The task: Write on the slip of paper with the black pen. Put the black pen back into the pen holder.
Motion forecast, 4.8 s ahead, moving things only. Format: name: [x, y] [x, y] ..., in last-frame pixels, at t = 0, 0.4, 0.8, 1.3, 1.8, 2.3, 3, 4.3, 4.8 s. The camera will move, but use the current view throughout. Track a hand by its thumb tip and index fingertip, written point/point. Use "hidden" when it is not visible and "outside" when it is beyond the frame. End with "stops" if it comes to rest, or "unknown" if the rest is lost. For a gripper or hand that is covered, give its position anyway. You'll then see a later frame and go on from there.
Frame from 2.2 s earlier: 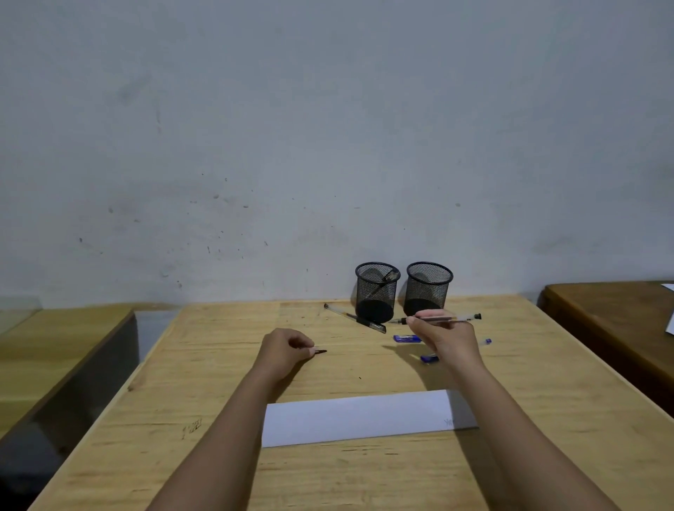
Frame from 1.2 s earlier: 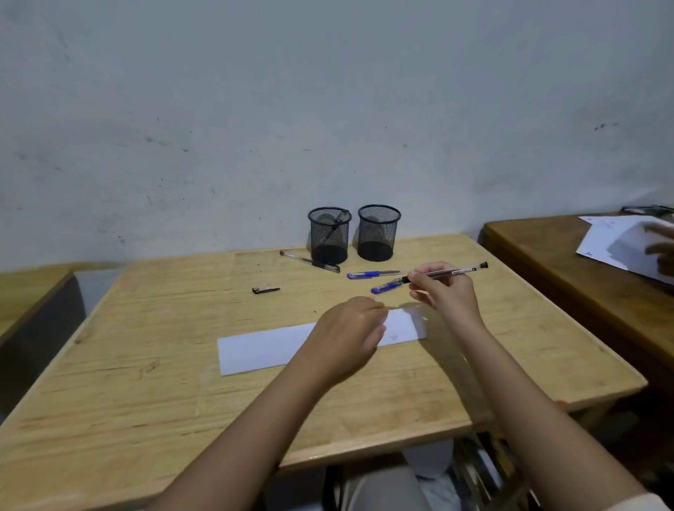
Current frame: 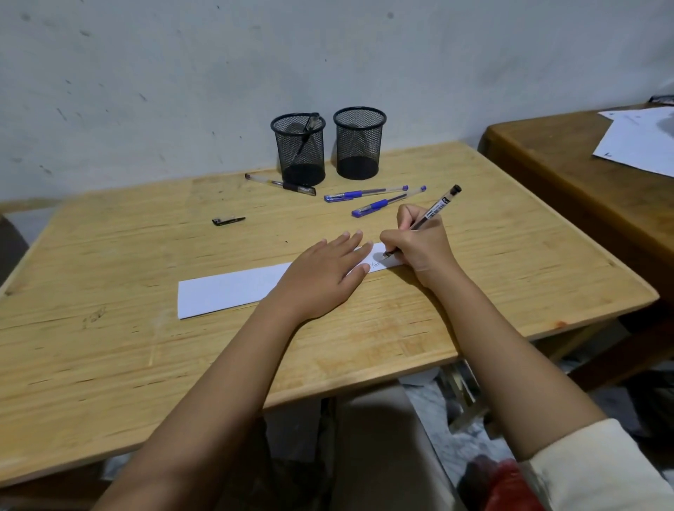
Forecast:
black gel pen: [424, 219] [426, 220] [427, 220] [429, 220] [453, 219] [399, 140] [303, 152] [316, 117] [286, 117]
black pen cap: [229, 220] [229, 220] [229, 220] [229, 220] [229, 220] [229, 220] [232, 188] [260, 125] [260, 65]
left hand: [365, 263]/[373, 238] [365, 263]/[373, 237] [365, 263]/[373, 238] [366, 263]/[372, 237] [366, 264]/[372, 238] [296, 198]/[298, 182] [233, 196]/[235, 187] [254, 137]/[259, 128] [267, 71]/[261, 49]
right hand: [384, 241]/[404, 236] [384, 243]/[406, 237] [388, 243]/[411, 236] [390, 241]/[412, 235] [406, 220]/[426, 218] [369, 146]/[371, 137] [276, 163]/[275, 155] [294, 122]/[289, 112] [300, 160]/[292, 141]

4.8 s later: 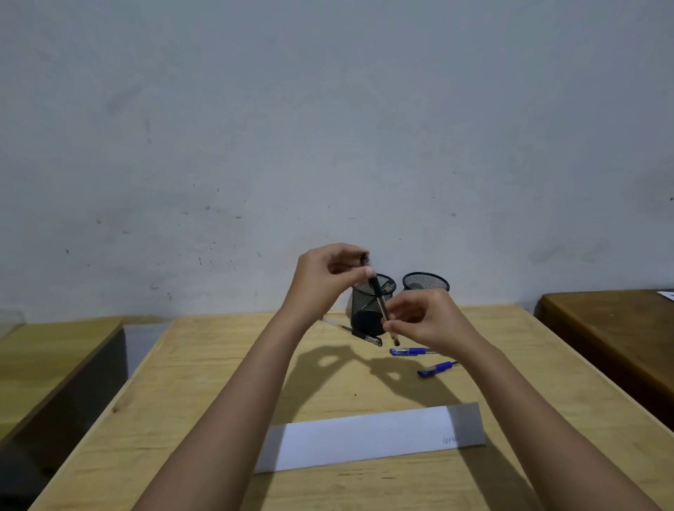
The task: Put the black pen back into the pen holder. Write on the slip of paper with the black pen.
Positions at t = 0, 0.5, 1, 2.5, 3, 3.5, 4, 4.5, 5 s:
black gel pen: [381, 300] [407, 252] [382, 294] stops
black pen cap: [369, 267] [423, 228] [389, 286] stops
black gel pen: [351, 330] [351, 330] [351, 330] [349, 338] [380, 287] [420, 297] [443, 329] [435, 329] [495, 354]
clear and black pen cap: [372, 339] [372, 339] [372, 339] hidden hidden [378, 307] [327, 361] [326, 363] [322, 367]
left hand: [372, 269]/[370, 255] [376, 304]/[358, 281] [378, 300]/[365, 275] [324, 356]/[306, 329] [349, 315]/[351, 312] [363, 308]/[369, 312] [326, 359]/[326, 359] [325, 362]/[325, 359] [432, 369]/[429, 361]
right hand: [384, 329]/[381, 315] [395, 256]/[398, 256] [386, 278]/[384, 273] [355, 341]/[346, 341] [362, 303]/[365, 295] [419, 298]/[423, 293] [427, 327]/[440, 325] [420, 328]/[420, 324] [466, 344]/[470, 346]

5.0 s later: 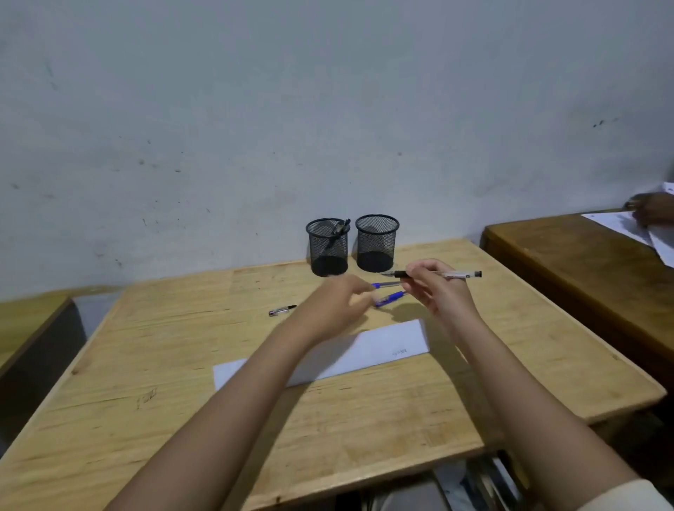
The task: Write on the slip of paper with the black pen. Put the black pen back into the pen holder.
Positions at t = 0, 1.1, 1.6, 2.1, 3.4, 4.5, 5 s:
black gel pen: [433, 274] [444, 310] [436, 312] [439, 311] [449, 301] [359, 260] [363, 255]
clear and black pen cap: [281, 310] [281, 310] [281, 310] [281, 310] [281, 310] [297, 282] [315, 267]
left hand: [377, 293]/[376, 289] [391, 350]/[393, 322] [390, 348]/[392, 321] [390, 349]/[392, 321] [384, 335]/[385, 313] [301, 290]/[303, 287] [317, 276]/[317, 263]
right hand: [407, 269]/[410, 270] [407, 331]/[428, 327] [401, 330]/[418, 328] [404, 330]/[422, 328] [413, 300]/[414, 293] [330, 270]/[330, 265] [328, 267]/[328, 260]

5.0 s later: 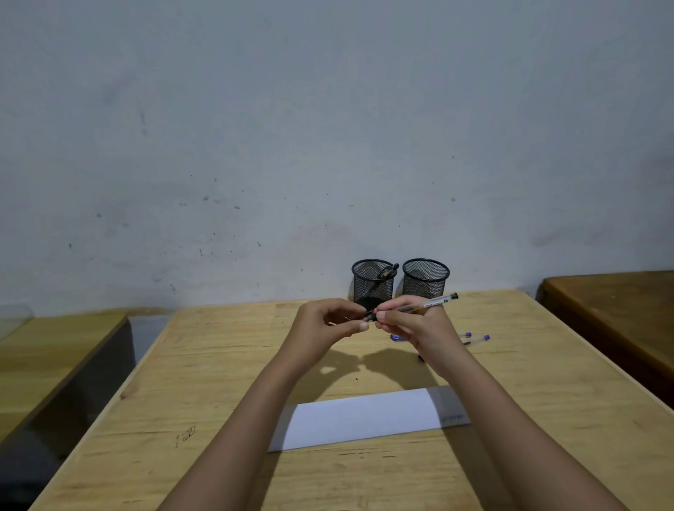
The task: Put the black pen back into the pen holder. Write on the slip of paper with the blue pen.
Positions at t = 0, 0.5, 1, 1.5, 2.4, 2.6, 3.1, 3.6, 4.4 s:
black gel pen: [414, 307] [421, 306] [380, 304] [448, 239] [383, 277] [380, 278] [380, 278] [380, 278] hidden
clear and black pen cap: [364, 316] [375, 309] [349, 290] [475, 217] [395, 265] [394, 266] [394, 266] [394, 266] hidden
blue gel pen: [461, 346] [461, 346] [461, 346] [461, 346] [461, 346] [461, 346] [447, 347] [438, 327] [422, 300]
blue pen cap: [421, 357] [421, 357] [421, 357] [421, 357] [421, 357] [421, 357] [421, 357] [409, 329] [388, 308]
left hand: [366, 327]/[366, 313] [370, 314]/[371, 305] [351, 294]/[350, 282] [367, 261]/[359, 246] [375, 278]/[352, 259] [365, 288]/[349, 276] [375, 352]/[360, 325] [405, 320]/[409, 324] [381, 307]/[385, 306]
right hand: [378, 317]/[378, 311] [388, 314]/[393, 304] [398, 320]/[399, 310] [420, 250]/[433, 242] [400, 254]/[399, 248] [429, 281]/[425, 275] [450, 348]/[437, 344] [431, 326]/[418, 322] [408, 300]/[407, 296]

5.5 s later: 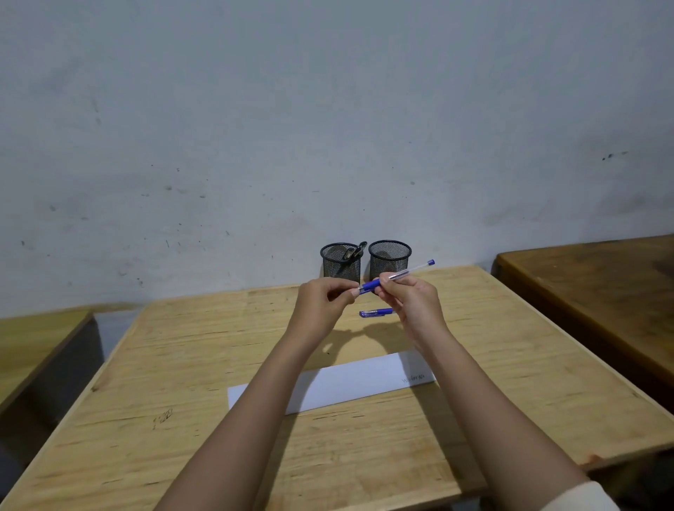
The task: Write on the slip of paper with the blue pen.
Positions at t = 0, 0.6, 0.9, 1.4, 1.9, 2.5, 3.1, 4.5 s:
blue gel pen: [392, 277] [444, 275] [449, 301] [450, 306] [475, 326] [461, 339] [456, 341] [464, 343]
blue pen cap: [361, 290] [311, 306] [324, 334] [329, 336] stops
left hand: [355, 291]/[360, 287] [307, 310]/[309, 306] [321, 332]/[322, 329] [334, 317]/[328, 314] [419, 384]/[416, 349] [421, 395]/[416, 356] stops
right hand: [379, 278]/[378, 277] [429, 277]/[429, 275] [424, 301]/[431, 298] [426, 303]/[429, 300] [436, 326]/[447, 324] [425, 358]/[447, 353] [422, 357]/[441, 355] [428, 360]/[447, 357]

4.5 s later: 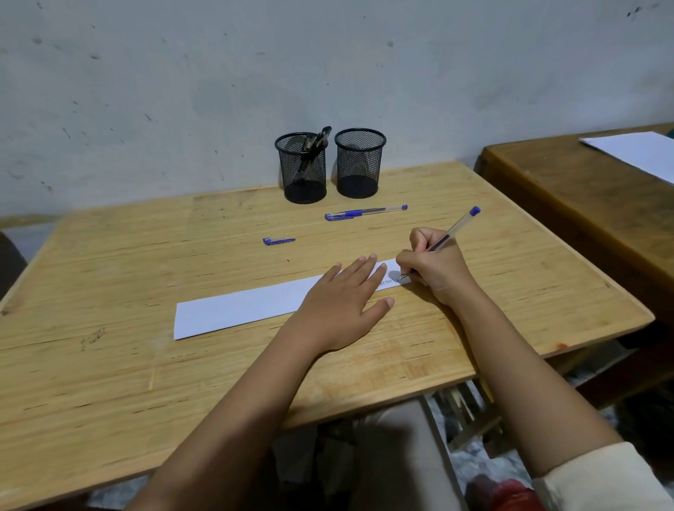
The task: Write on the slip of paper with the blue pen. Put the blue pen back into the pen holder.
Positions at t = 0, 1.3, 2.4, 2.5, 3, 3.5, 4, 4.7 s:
blue gel pen: [441, 241] [412, 175] [388, 169] [393, 170] [387, 186] [430, 111] [383, 136] [368, 148]
blue pen cap: [279, 241] [283, 239] [333, 179] [338, 182] [355, 150] [465, 81] [404, 119] [381, 137]
left hand: [388, 297]/[387, 259] [279, 236]/[268, 247] [336, 187]/[337, 179] [343, 189]/[344, 182] [363, 156]/[361, 143] [376, 168]/[335, 134] [370, 149]/[334, 126] [365, 175]/[336, 141]
right hand: [400, 263]/[421, 258] [385, 179]/[383, 168] [357, 180]/[355, 171] [363, 179]/[357, 170] [393, 209]/[391, 194] [407, 123]/[413, 120] [379, 128]/[377, 130] [383, 181]/[382, 167]

